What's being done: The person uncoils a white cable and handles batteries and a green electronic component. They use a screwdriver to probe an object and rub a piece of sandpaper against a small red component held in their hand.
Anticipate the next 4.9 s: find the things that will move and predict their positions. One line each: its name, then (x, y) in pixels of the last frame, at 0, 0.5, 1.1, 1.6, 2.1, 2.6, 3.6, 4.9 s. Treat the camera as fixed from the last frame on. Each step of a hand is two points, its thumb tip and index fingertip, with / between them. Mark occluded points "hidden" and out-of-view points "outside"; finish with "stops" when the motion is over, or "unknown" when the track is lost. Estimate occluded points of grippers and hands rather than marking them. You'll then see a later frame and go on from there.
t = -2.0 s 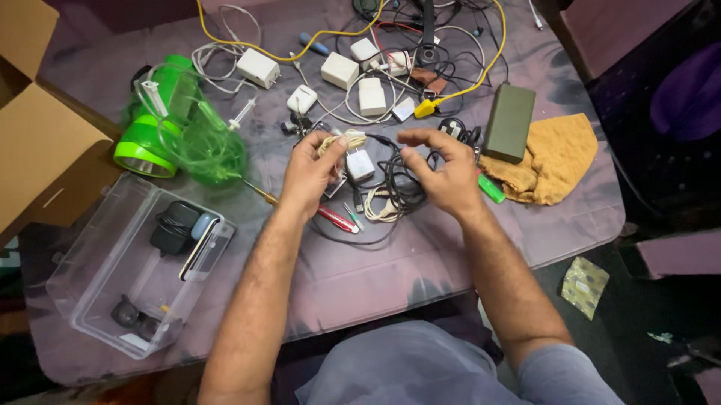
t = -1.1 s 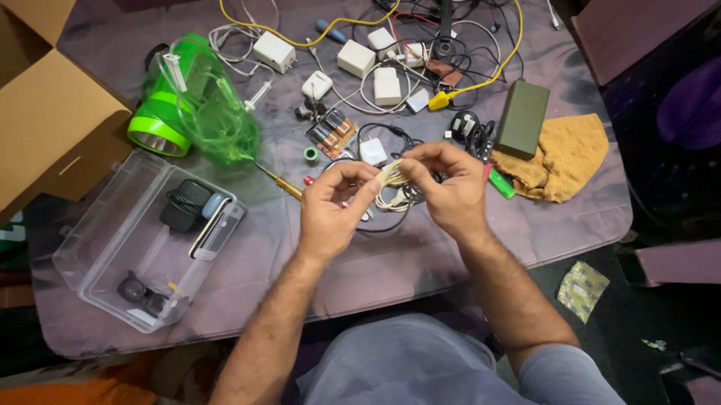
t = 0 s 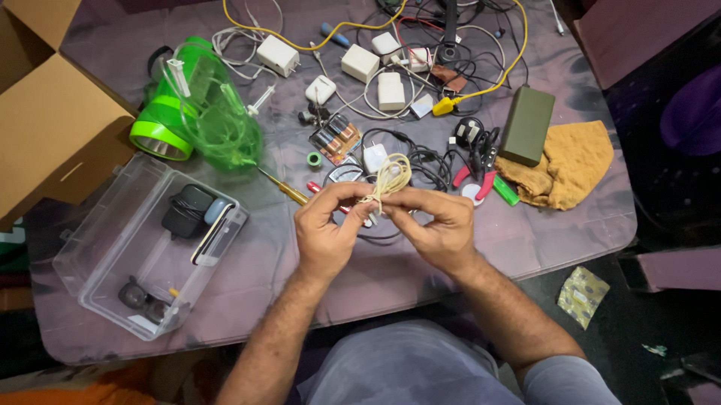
cream-white earphone cable: (389, 182) (377, 187) (376, 189) (386, 188) (368, 184) (386, 196) (374, 199) (470, 91)
left hand: (373, 202)/(366, 189) (380, 220)/(369, 204) (378, 206)/(366, 182) (365, 199)/(363, 181) (357, 185)/(350, 166) (370, 187)/(370, 171) (350, 172)/(354, 176) (297, 168)/(272, 154)
right hand: (390, 208)/(388, 195) (394, 218)/(395, 201) (387, 194)/(400, 186) (413, 175)/(415, 173) (382, 198)/(388, 184) (419, 154)/(420, 163) (379, 182)/(388, 180) (622, 32)/(572, 18)

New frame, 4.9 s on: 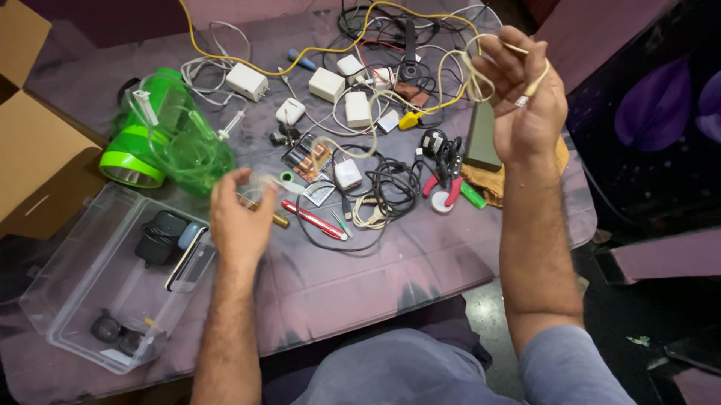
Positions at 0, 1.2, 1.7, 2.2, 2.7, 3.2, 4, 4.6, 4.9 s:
cream-white earphone cable: (428, 104) (336, 94) (375, 121) (355, 116) (337, 120) (349, 131) (356, 139) (375, 120) (373, 107)
left hand: (272, 185)/(246, 172) (220, 112)/(222, 120) (353, 131)/(320, 81) (342, 113)/(350, 109) (319, 114)/(320, 118) (347, 143)/(345, 134) (339, 135)/(335, 130) (358, 146)/(366, 145) (354, 148)/(356, 149)
right hand: (549, 46)/(508, 36) (562, 61)/(543, 28) (423, 95)/(420, 83) (377, 111)/(370, 106) (375, 113)/(371, 135) (390, 77)/(372, 88) (364, 151)/(360, 151) (401, 96)/(386, 100) (366, 124)/(365, 125)

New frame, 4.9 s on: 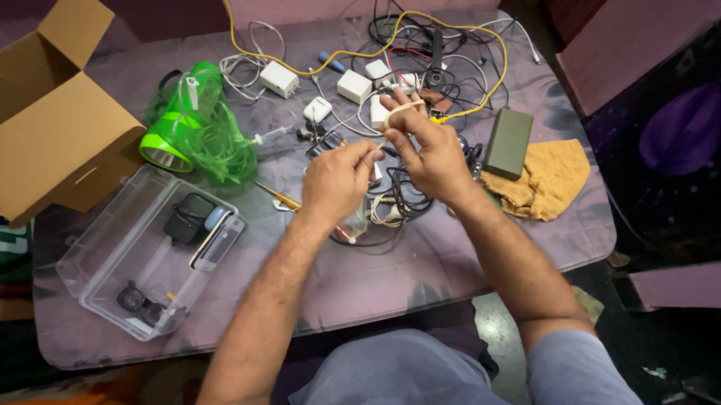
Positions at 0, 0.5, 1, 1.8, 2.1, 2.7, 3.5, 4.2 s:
cream-white earphone cable: (397, 116) (392, 130) (404, 125) (391, 126) (393, 125) (400, 100) (372, 88) (355, 113)
left hand: (376, 153)/(378, 155) (368, 128)/(360, 125) (368, 133)/(372, 132) (365, 126)/(365, 123) (367, 124)/(372, 121) (364, 130)/(361, 122) (356, 129)/(360, 117) (328, 105)/(334, 86)
right hand: (389, 131)/(388, 132) (389, 149)/(388, 146) (424, 120)/(399, 119) (390, 155)/(387, 147) (411, 133)/(389, 138) (386, 124)/(382, 116) (368, 111)/(359, 101) (362, 136)/(359, 132)

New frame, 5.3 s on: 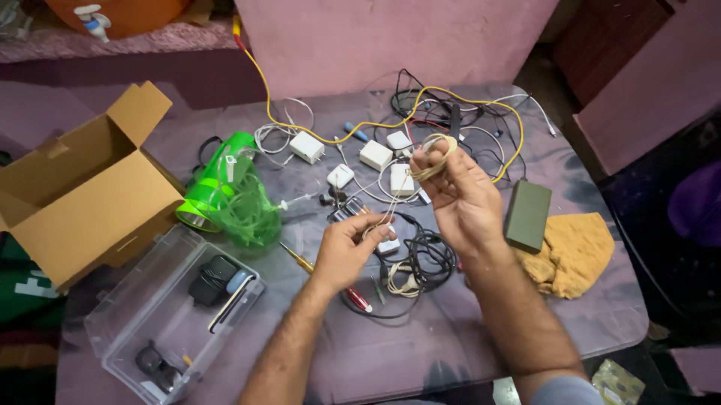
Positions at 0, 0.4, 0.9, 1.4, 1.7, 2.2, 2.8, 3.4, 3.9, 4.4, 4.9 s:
cream-white earphone cable: (433, 159) (393, 180) (378, 200) (384, 210) (399, 204) (425, 191) (405, 193) (386, 197) (377, 200) (352, 215) (384, 217)
left hand: (387, 227)/(394, 218) (380, 230)/(387, 228) (349, 207)/(355, 214) (348, 216)/(352, 211) (326, 189)/(332, 192) (313, 188)/(312, 185) (380, 207)/(373, 198) (421, 220)/(379, 180) (393, 200)/(383, 195) (328, 175)/(359, 188) (408, 224)/(400, 231)
right hand: (459, 154)/(440, 148) (390, 203)/(384, 190) (378, 222)/(376, 211) (398, 220)/(389, 229) (417, 215)/(408, 225) (442, 193)/(436, 207) (429, 178)/(417, 190) (399, 212)/(376, 217) (380, 213)/(368, 214) (377, 220)/(379, 203) (404, 272)/(372, 177)

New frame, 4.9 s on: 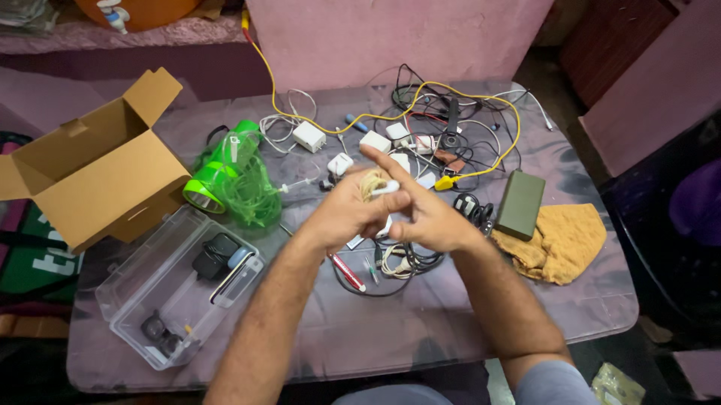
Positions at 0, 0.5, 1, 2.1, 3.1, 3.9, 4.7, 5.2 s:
cream-white earphone cable: (376, 189) (363, 174) (369, 189) (376, 181) (396, 205) (386, 197) (384, 176) (393, 212)
left hand: (400, 197)/(393, 205) (336, 155)/(358, 138) (369, 161)/(364, 161) (360, 155)/(366, 175) (381, 180)/(369, 200) (378, 176)/(365, 190) (364, 178)/(367, 176) (377, 216)/(375, 207)
right hand: (391, 235)/(367, 150) (359, 227)/(376, 146) (367, 219)/(370, 159) (377, 178)/(383, 172) (392, 174)/(396, 172) (389, 186)/(385, 185) (380, 212)/(384, 214) (404, 193)/(403, 185)

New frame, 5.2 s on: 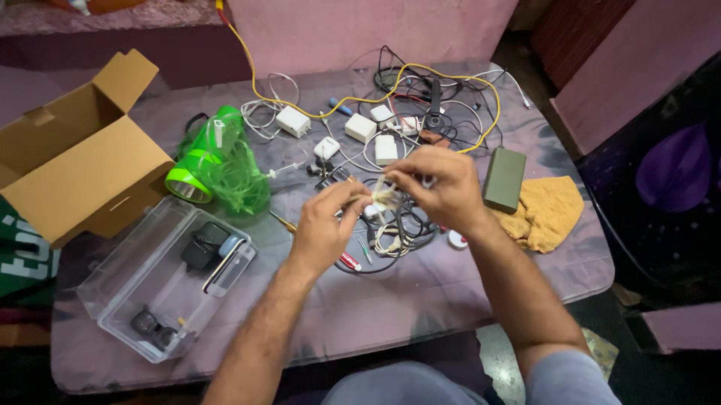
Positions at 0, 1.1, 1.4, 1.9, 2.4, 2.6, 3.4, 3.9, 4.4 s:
cream-white earphone cable: (384, 196) (342, 246) (327, 253) (292, 244) (285, 240) (279, 241) (219, 240) (169, 279) (179, 315)
left hand: (367, 201)/(365, 191) (320, 241)/(322, 236) (301, 252)/(308, 239) (278, 246)/(260, 223) (277, 248)/(277, 238) (271, 249)/(271, 239) (142, 288)/(142, 272) (106, 319)/(95, 316) (120, 327)/(100, 318)
right hand: (394, 176)/(394, 168) (335, 232)/(333, 231) (327, 238)/(327, 241) (300, 240)/(299, 239) (300, 236)/(297, 223) (286, 238)/(287, 214) (227, 244)/(222, 233) (173, 281)/(165, 266) (178, 309)/(179, 296)

